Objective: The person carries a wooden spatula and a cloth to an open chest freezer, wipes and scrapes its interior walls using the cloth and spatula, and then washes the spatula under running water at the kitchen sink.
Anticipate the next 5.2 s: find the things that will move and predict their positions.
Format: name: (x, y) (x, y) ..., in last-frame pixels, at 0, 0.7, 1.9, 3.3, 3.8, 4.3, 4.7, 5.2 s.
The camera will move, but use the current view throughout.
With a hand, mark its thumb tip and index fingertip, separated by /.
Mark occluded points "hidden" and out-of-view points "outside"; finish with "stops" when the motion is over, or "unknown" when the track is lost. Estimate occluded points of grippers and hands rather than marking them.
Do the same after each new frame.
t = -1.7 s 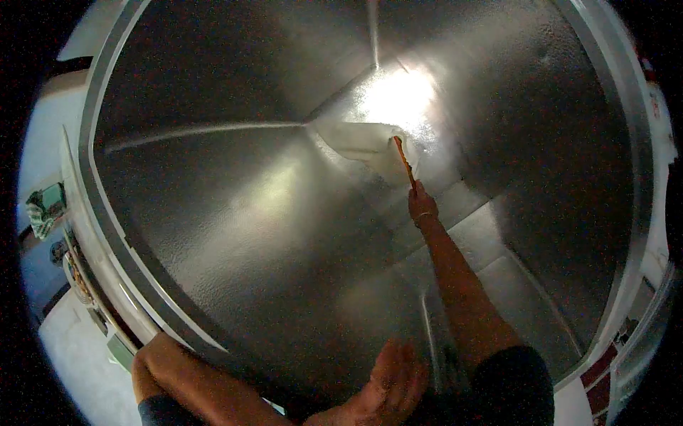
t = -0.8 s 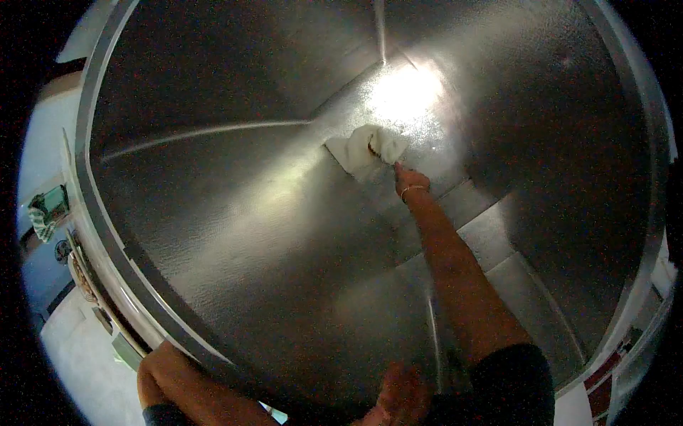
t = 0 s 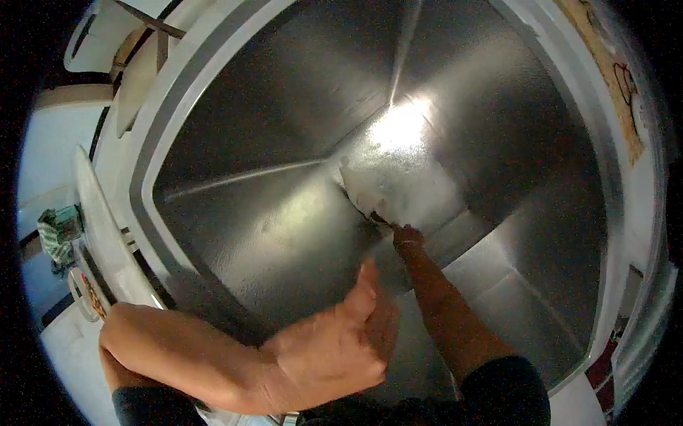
wooden spatula: (386, 223) (354, 162) (345, 164) (332, 192) (375, 135) (383, 128) (373, 145) (451, 144)
white cloth: (368, 194) (344, 164) (352, 154) (317, 131) (366, 110) (371, 103) (367, 103) (431, 61)
left hand: (358, 345)/(371, 312) (307, 291)/(316, 272) (308, 296)/(322, 270) (332, 293)/(354, 253) (332, 297)/(357, 261) (323, 294)/(349, 259) (337, 288)/(356, 259) (328, 231)/(335, 223)
right hand: (400, 235)/(398, 225) (361, 173)/(361, 169) (348, 182)/(351, 179) (348, 246)/(348, 229) (379, 152)/(374, 153) (385, 149)/(382, 147) (379, 181)/(378, 170) (443, 202)/(448, 176)

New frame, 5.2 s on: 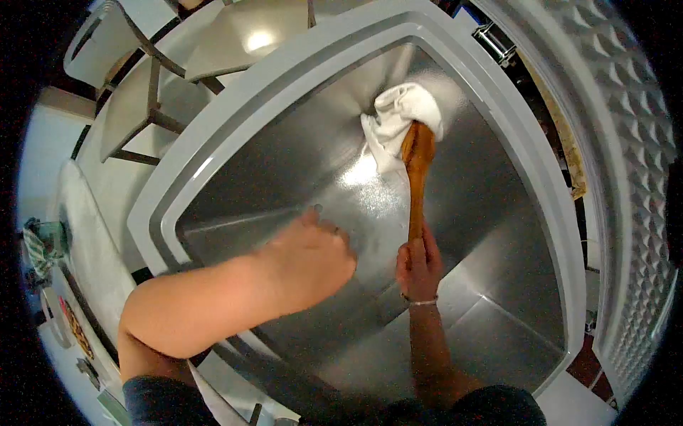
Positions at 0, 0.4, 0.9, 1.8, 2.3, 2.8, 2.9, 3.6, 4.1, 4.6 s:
wooden spatula: (417, 190) (391, 177) (420, 223) (455, 276) (442, 235) (451, 255) (446, 255) (368, 328) (415, 396) (493, 401)
white cloth: (400, 119) (374, 157) (405, 194) (440, 263) (420, 208) (430, 218) (426, 221) (313, 283) (359, 355) (399, 378)
left hand: (324, 268)/(328, 262) (315, 260)/(317, 249) (316, 252)/(327, 234) (314, 207)/(318, 196) (369, 359)/(348, 348) (371, 421)/(343, 395) (372, 417)/(345, 397) (369, 424)/(363, 422) (385, 399)/(363, 383) (418, 411)/(399, 399)
right hand: (414, 239)/(416, 216) (399, 206)/(402, 195) (424, 253)/(427, 245) (457, 297)/(461, 292) (451, 268)/(453, 258) (456, 285)/(462, 274) (451, 283)/(456, 273) (402, 349)/(397, 332) (445, 411)/(437, 396) (502, 420)/(498, 408)

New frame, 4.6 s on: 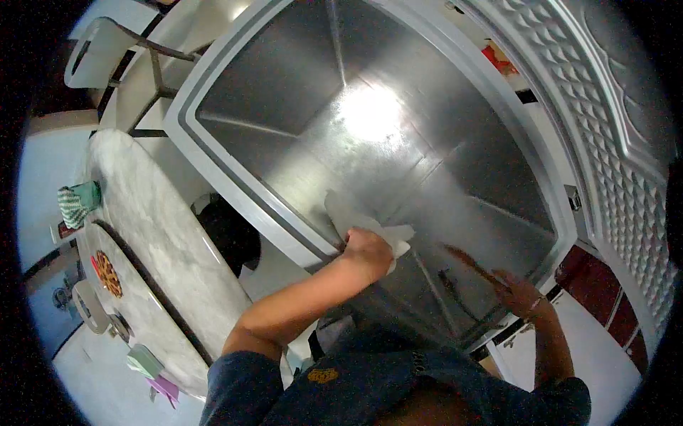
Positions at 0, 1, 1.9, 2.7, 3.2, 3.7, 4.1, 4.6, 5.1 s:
wooden spatula: (478, 269) (366, 221) (324, 170) (374, 202) (307, 153) (320, 173) (342, 207) (440, 206) (493, 233)
white cloth: (371, 229) (315, 181) (302, 151) (362, 187) (289, 132) (284, 142) (275, 160) (329, 159) (430, 213)
left hand: (394, 267)/(377, 257) (323, 207)/(323, 201) (231, 128)/(230, 132) (227, 132)/(226, 139) (224, 131)/(226, 136) (225, 141)/(229, 125) (253, 169)/(247, 147) (322, 157)/(308, 154) (422, 246)/(415, 225)
right hand: (492, 294)/(488, 282) (383, 243)/(376, 225) (335, 182)/(333, 176) (373, 201)/(372, 197) (318, 168)/(315, 159) (335, 205)/(322, 182) (366, 223)/(351, 208) (464, 245)/(460, 230) (492, 277)/(497, 262)

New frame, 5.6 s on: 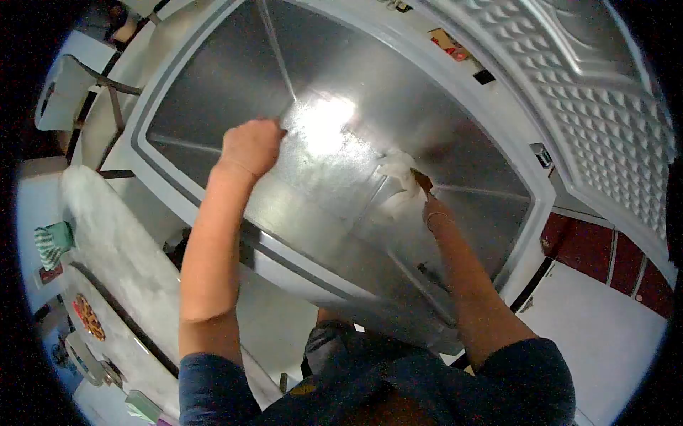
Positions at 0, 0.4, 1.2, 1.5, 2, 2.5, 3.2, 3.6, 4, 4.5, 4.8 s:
wooden spatula: (425, 185) (377, 199) (348, 193) (339, 207) (376, 161) (348, 142) (332, 135) (307, 138) (306, 118) (288, 144) (278, 151)
white cloth: (399, 181) (370, 185) (360, 165) (343, 186) (359, 147) (336, 128) (319, 122) (288, 111) (287, 111) (278, 141) (270, 152)
left hand: (279, 134)/(270, 133) (272, 129)/(264, 127) (280, 144)/(277, 132) (283, 147)/(282, 132) (285, 153)/(284, 136) (296, 162)/(295, 145) (301, 172)/(309, 153) (290, 171)/(290, 153) (252, 162)/(256, 152) (277, 165)/(289, 148) (269, 163)/(281, 146)
right hand: (425, 207)/(427, 202) (391, 219)/(391, 208) (348, 194)/(346, 189) (338, 211)/(339, 204) (371, 170)/(373, 163) (349, 156)/(353, 154) (333, 147)/(335, 143) (312, 147)/(316, 145) (308, 132)/(311, 129) (300, 153)/(301, 152) (289, 158)/(291, 162)

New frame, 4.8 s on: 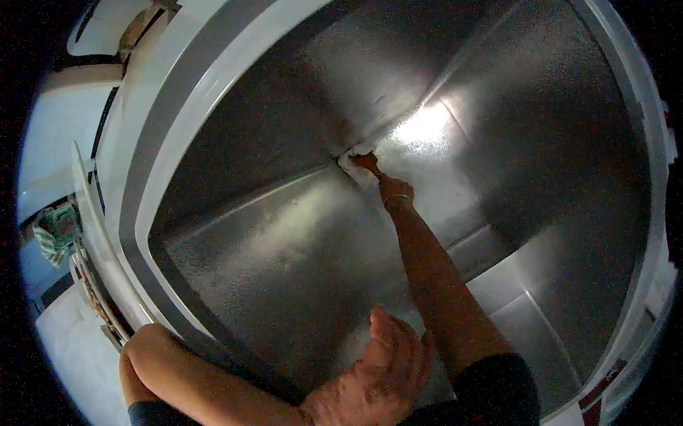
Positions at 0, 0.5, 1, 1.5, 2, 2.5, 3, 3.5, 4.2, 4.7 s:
wooden spatula: (372, 167) (433, 164) (424, 216) (423, 150) (392, 205) (384, 196) (388, 211) (432, 261) (471, 202) (486, 233)
white cloth: (360, 165) (411, 144) (416, 189) (398, 146) (377, 185) (376, 181) (398, 196) (436, 246) (453, 195) (469, 217)
left hand: (390, 374)/(419, 336) (385, 372)/(416, 337) (401, 382)/(420, 346) (394, 384)/(430, 347) (396, 384)/(429, 346) (398, 379)/(429, 346) (408, 383)/(437, 348) (392, 387)/(425, 352) (386, 372)/(420, 348) (398, 379)/(436, 353)
right hand: (384, 185)/(385, 188) (432, 188)/(438, 178) (432, 241)/(431, 227) (427, 177)/(429, 166) (407, 226)/(399, 206) (396, 218)/(394, 204) (398, 230)/(399, 228) (438, 273)/(437, 265) (473, 227)/(478, 224) (480, 252)/(485, 242)

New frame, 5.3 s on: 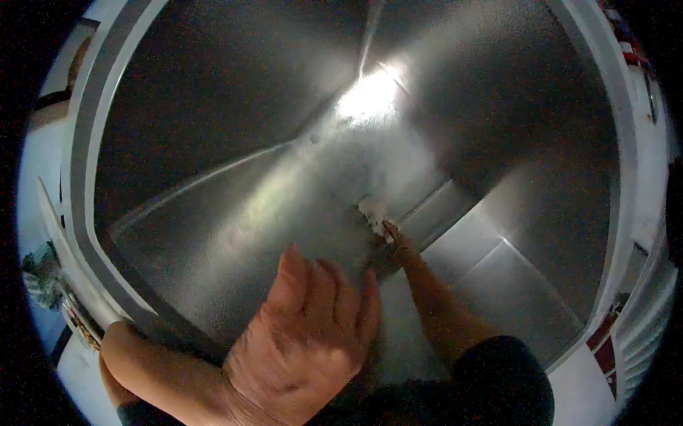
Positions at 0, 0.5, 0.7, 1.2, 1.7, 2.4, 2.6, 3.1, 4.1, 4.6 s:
wooden spatula: (393, 232) (405, 241) (417, 258) (466, 377) outside outside (541, 423) outside outside outside
white cloth: (376, 215) (381, 223) (385, 242) (403, 355) outside outside outside hidden outside outside
left hand: (339, 328)/(357, 287) (328, 309)/(355, 253) (333, 281)/(355, 235) (366, 345)/(403, 275) outside outside outside unknown
right hand: (393, 240)/(390, 223) (417, 252)/(411, 246) (431, 266)/(425, 261) (490, 394)/(481, 374) outside outside outside/(538, 421) outside outside outside

